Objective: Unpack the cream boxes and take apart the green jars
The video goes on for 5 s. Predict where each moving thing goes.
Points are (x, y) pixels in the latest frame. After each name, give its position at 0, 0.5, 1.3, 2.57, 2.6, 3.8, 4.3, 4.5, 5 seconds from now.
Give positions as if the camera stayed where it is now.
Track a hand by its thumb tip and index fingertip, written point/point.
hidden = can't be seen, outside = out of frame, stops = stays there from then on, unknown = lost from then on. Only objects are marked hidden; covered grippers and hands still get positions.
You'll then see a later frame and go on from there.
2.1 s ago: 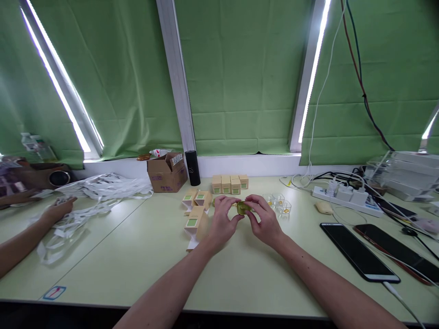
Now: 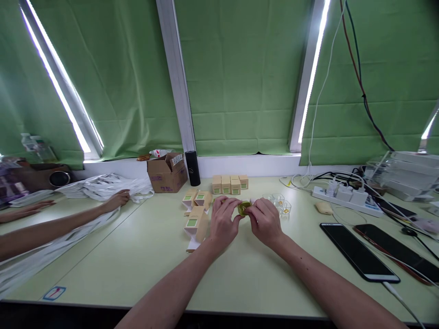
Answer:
green jar shell: (244, 208) (243, 207) (222, 194) (224, 196) (224, 196) (227, 210) stops
left hand: (238, 213)/(243, 203) (238, 211)/(242, 202) (223, 200)/(221, 193) (221, 193)/(226, 202) (221, 193)/(226, 202) (225, 216)/(226, 217) (224, 216)/(226, 218) (224, 216)/(226, 217) (224, 211)/(227, 209)
right hand: (250, 209)/(247, 215) (249, 210)/(246, 215) (246, 208)/(243, 212) (240, 209)/(239, 213) (240, 209)/(239, 212) (245, 209)/(240, 211) (243, 214)/(238, 214) (244, 214)/(238, 213) (240, 213)/(235, 213)

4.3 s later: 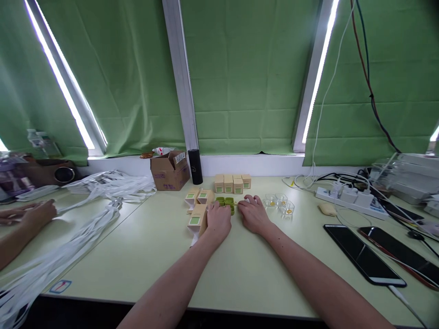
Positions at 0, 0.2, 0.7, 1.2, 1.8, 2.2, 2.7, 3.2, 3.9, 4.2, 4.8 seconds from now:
left hand: (227, 215)/(229, 217) (226, 215)/(228, 215) (227, 210)/(230, 208) (228, 209)/(229, 208) (227, 208)/(228, 208) (226, 208)/(228, 208) (224, 208)/(227, 207) (220, 208)/(224, 207) (223, 211)/(226, 212) (228, 213)/(232, 216) (231, 213)/(234, 218)
right hand: (246, 213)/(241, 213) (247, 214)/(241, 212) (243, 213)/(237, 212) (244, 212)/(238, 212) (247, 212)/(243, 215) (245, 213)/(243, 217) (244, 213)/(241, 216) (252, 201)/(247, 203) (256, 197)/(251, 196) (258, 190)/(253, 183) (251, 186)/(246, 175)

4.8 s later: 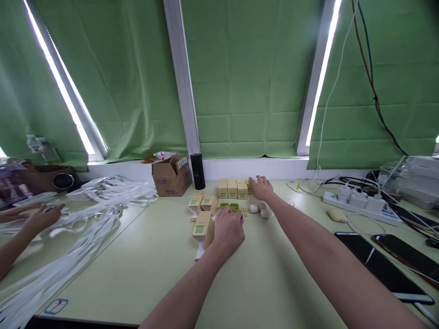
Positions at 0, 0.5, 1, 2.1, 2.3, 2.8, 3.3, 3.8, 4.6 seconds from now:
cream box with green label: (251, 185) (253, 186) (258, 221) (257, 227) (257, 226) (256, 215) (257, 214) (257, 215) (263, 217)
left hand: (238, 221)/(241, 226) (241, 221)/(245, 224) (248, 229)/(249, 203) (245, 232)/(248, 210) (249, 237)/(251, 213) (255, 223)/(249, 208) (247, 220)/(253, 215) (248, 222)/(256, 218) (248, 224)/(255, 212)
right hand: (256, 191)/(251, 179) (259, 186)/(256, 179) (262, 223)/(260, 210) (273, 226)/(267, 216) (276, 220)/(272, 212) (271, 203)/(270, 197) (267, 224)/(267, 207) (266, 228)/(266, 207) (271, 220)/(270, 205)

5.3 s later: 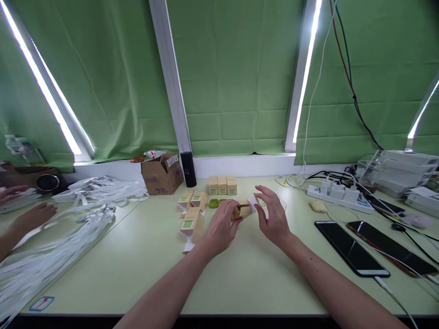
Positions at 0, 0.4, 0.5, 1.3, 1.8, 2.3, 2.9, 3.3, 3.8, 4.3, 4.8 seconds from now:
cream box with green label: (242, 209) (243, 209) (243, 209) (242, 210) (236, 207) (227, 196) (227, 196) (229, 198) (237, 196) stops
green jar with clear base and white cap: hidden (239, 208) (239, 208) (245, 211) (247, 206) (252, 205) (244, 225) stops
left hand: (238, 218)/(240, 206) (237, 218)/(240, 197) (237, 217)/(239, 197) (237, 217)/(245, 200) (234, 214)/(241, 196) (226, 206)/(224, 188) (220, 198)/(222, 195) (223, 199)/(227, 196) (230, 207)/(229, 192) (235, 208)/(232, 193) (234, 208)/(232, 194)
right hand: (260, 206)/(255, 196) (264, 211)/(248, 201) (261, 212)/(246, 203) (248, 210)/(247, 211) (253, 203)/(254, 206) (259, 198)/(260, 202) (245, 217)/(245, 219) (241, 205)/(238, 203) (241, 195)/(239, 197) (243, 198)/(241, 199) (241, 201)/(241, 198)

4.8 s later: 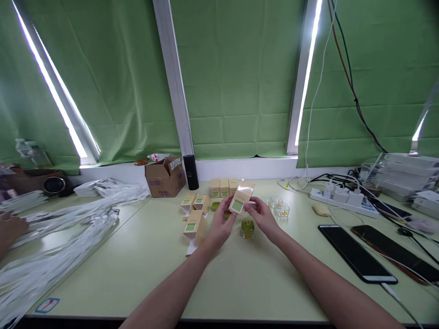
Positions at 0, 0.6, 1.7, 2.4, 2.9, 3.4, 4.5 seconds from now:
left hand: (237, 211)/(235, 197) (236, 215)/(235, 197) (240, 212)/(235, 198) (242, 218)/(234, 198) (246, 218)/(233, 195) (241, 214)/(232, 195) (234, 206)/(232, 208)
right hand: (244, 204)/(244, 201) (244, 206)/(244, 204) (248, 201)/(243, 201) (248, 200)/(242, 203) (246, 200)/(240, 204) (248, 199)/(244, 202) (253, 199)/(247, 209)

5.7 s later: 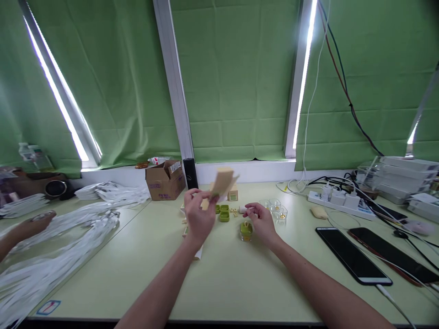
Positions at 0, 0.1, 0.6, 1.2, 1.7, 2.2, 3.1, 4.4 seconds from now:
cream box with green label: (221, 185) (209, 179) (162, 226) (178, 233) stops
green jar with clear base and white cap: (246, 230) (246, 230) (246, 230) (246, 230) (246, 231) (247, 231) (238, 210) (236, 214)
left hand: (215, 196)/(212, 199) (203, 190)/(200, 195) (156, 222)/(147, 236) (174, 231)/(165, 244) (173, 230)/(163, 246) (200, 223)/(201, 217) (237, 212)/(236, 209) (242, 217)/(236, 208)

